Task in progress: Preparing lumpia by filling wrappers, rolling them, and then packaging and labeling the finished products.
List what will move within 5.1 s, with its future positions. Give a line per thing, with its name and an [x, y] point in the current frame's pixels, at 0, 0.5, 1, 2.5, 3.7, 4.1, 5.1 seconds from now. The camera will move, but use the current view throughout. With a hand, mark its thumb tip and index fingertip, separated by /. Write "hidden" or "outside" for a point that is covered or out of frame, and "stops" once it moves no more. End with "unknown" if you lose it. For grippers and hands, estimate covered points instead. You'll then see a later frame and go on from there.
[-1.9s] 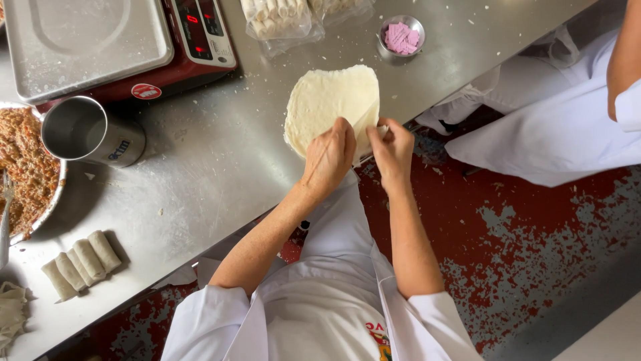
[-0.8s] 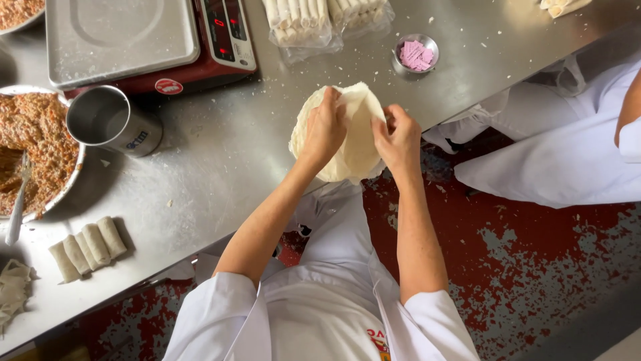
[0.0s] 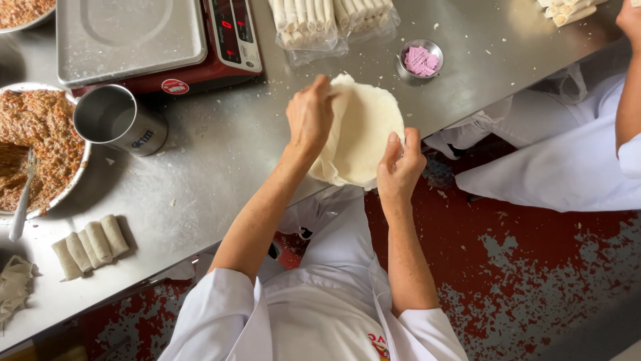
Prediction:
stack of lumpia wrappers: [363, 133] [357, 150] [369, 125] [358, 122] stops
lumpia wrapper / roll: [333, 128] [323, 143] [300, 107] [245, 181] [248, 168] [247, 176] [242, 178]
left hand: [336, 95]/[327, 94] [340, 110]/[334, 98] [274, 71]/[277, 76] [175, 148]/[183, 149] [239, 185]/[228, 147] [258, 155]/[251, 121] outside
right hand: [396, 137]/[393, 141] [379, 122]/[379, 136] [405, 126]/[405, 133] [275, 131]/[275, 138] [257, 226]/[230, 214] [255, 235]/[228, 220] [263, 191]/[259, 170]

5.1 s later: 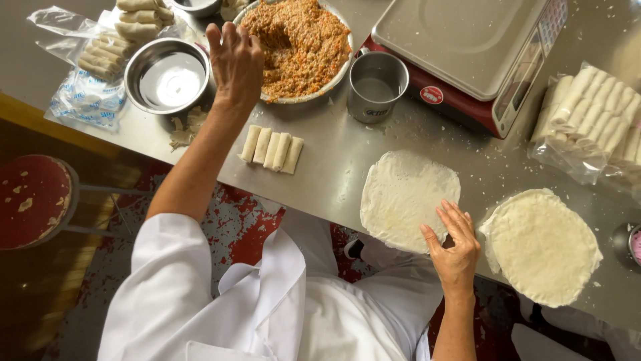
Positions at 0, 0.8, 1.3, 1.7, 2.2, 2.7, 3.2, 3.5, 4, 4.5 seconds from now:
metal fork: hidden [266, 75] [268, 70] [261, 65] [395, 183] [383, 187] [387, 185] [288, 99] [266, 82] [284, 84]
left hand: [248, 47]/[244, 55] [252, 77]/[254, 74] [250, 61]/[248, 76] [245, 67]/[246, 65] [364, 174]/[371, 174] [352, 176]/[354, 178] [355, 174]/[361, 175] [265, 94]/[268, 97] [249, 78]/[251, 78] [261, 85]/[262, 81]
right hand: [422, 226]/[437, 210] [432, 227]/[444, 215] [441, 225]/[447, 220] [443, 225]/[447, 221] [451, 225]/[450, 220] stops

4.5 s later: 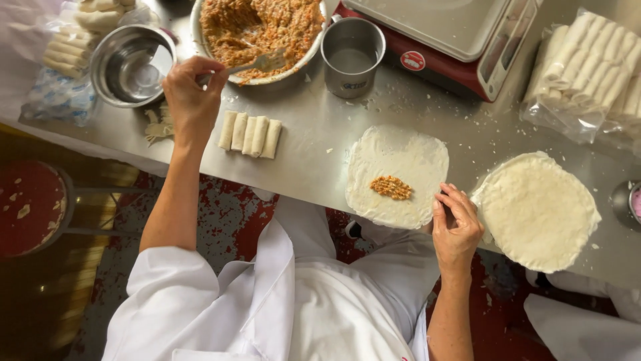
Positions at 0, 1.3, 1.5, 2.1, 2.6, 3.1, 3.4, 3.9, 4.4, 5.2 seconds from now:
lumpia wrapper / roll: [397, 178] [396, 174] [398, 173] [402, 162] [402, 166] [402, 165] [409, 164] [405, 156] stops
metal fork: [243, 68] [275, 82] stops
left hand: [225, 72]/[225, 67] [249, 86]/[260, 66] [327, 177]/[339, 157] [365, 165]/[373, 151] [392, 185]/[390, 176] [376, 162]/[365, 166] [389, 162]/[386, 158] [397, 177]/[400, 176] [400, 79]/[376, 66] [412, 156]/[430, 135]
right hand: [439, 200]/[435, 196] [407, 223]/[416, 213] [413, 216]/[416, 214] [436, 180]/[439, 184] [406, 192]/[412, 186] [425, 186]/[434, 195] [424, 181]/[430, 194] [408, 177]/[405, 171] [397, 180]/[401, 167] [400, 180]/[398, 169]

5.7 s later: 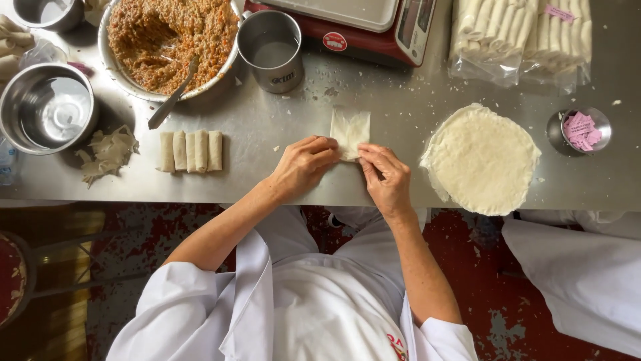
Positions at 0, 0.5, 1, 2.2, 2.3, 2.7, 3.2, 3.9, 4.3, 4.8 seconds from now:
lumpia wrapper / roll: [350, 137] [350, 137] [353, 134] [357, 127] [359, 123] [356, 120] [354, 112] [352, 134] [323, 129] [308, 124]
clear plastic bag of lumpia: [493, 25] [493, 25] [493, 25] [493, 25] [493, 25] [493, 25] [493, 25] [493, 25] [493, 25] [511, 14]
left hand: [336, 159]/[338, 163] [347, 159]/[348, 152] [350, 148]/[347, 149] [351, 122]/[349, 125] [347, 130]/[348, 131] [340, 126]/[349, 119] [347, 105]/[346, 114] [347, 128]/[352, 118] [310, 141]/[318, 130] [308, 137]/[306, 114]
right hand: [357, 158]/[356, 154] [353, 158]/[353, 156] [359, 141]/[358, 141] [369, 129]/[363, 129] [369, 135]/[364, 132] [369, 123]/[362, 112] [373, 112]/[366, 109] [353, 142]/[356, 129] [450, 83]/[457, 71] outside/[537, 12]

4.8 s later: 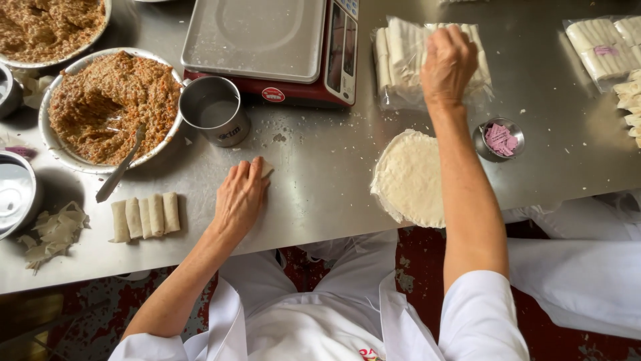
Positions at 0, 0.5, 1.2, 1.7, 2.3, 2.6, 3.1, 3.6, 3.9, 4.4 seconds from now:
lumpia wrapper / roll: [261, 170] [250, 179] stops
clear plastic bag of lumpia: [416, 55] [338, 166] [327, 183] stops
lumpia roll: hidden hidden [333, 197] [333, 197] [333, 197] [333, 197] [331, 220] [313, 259] [271, 249] [154, 206]
left hand: [264, 182]/[258, 162] [298, 208]/[284, 182] [305, 236]/[309, 239] [310, 221]/[323, 208] [323, 214]/[329, 207] [324, 213]/[330, 202] [318, 237]/[328, 231] [309, 276]/[302, 254] [266, 259]/[265, 251] [173, 205]/[161, 213]
right hand: [437, 34]/[436, 51] [352, 159]/[352, 166] [330, 218]/[349, 205] [338, 214]/[345, 204] [335, 214]/[343, 204] [340, 214]/[343, 204] [338, 227]/[349, 215] [315, 263]/[310, 256] [282, 277]/[280, 247] [319, 255]/[329, 234]

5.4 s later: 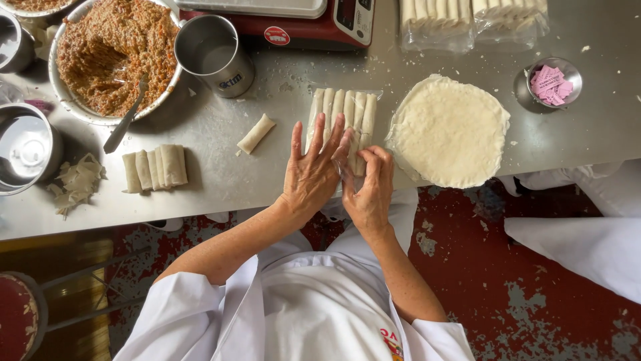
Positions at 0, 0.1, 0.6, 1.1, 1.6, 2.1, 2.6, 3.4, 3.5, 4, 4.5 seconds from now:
lumpia wrapper / roll: [256, 133] [256, 133] [256, 133] [256, 133] [258, 128] [331, 209] [342, 166] [346, 151] stops
left hand: [334, 161]/[350, 131] [334, 165]/[348, 140] [329, 174]/[345, 155] [326, 173]/[352, 146] [261, 146]/[258, 130] [323, 221]/[326, 208] [340, 181]/[340, 189] [332, 180]/[325, 180] [333, 169]/[320, 157] [328, 171]/[319, 149] [337, 183]/[335, 170]
right hand: [344, 164]/[357, 153] [346, 165]/[356, 153] [354, 159]/[358, 146] [354, 158]/[358, 148] [355, 159]/[358, 151] [356, 158]/[360, 150] [356, 159]/[361, 152] [341, 176]/[361, 161] [343, 169]/[361, 156] [341, 173]/[358, 158] [345, 174]/[347, 181]

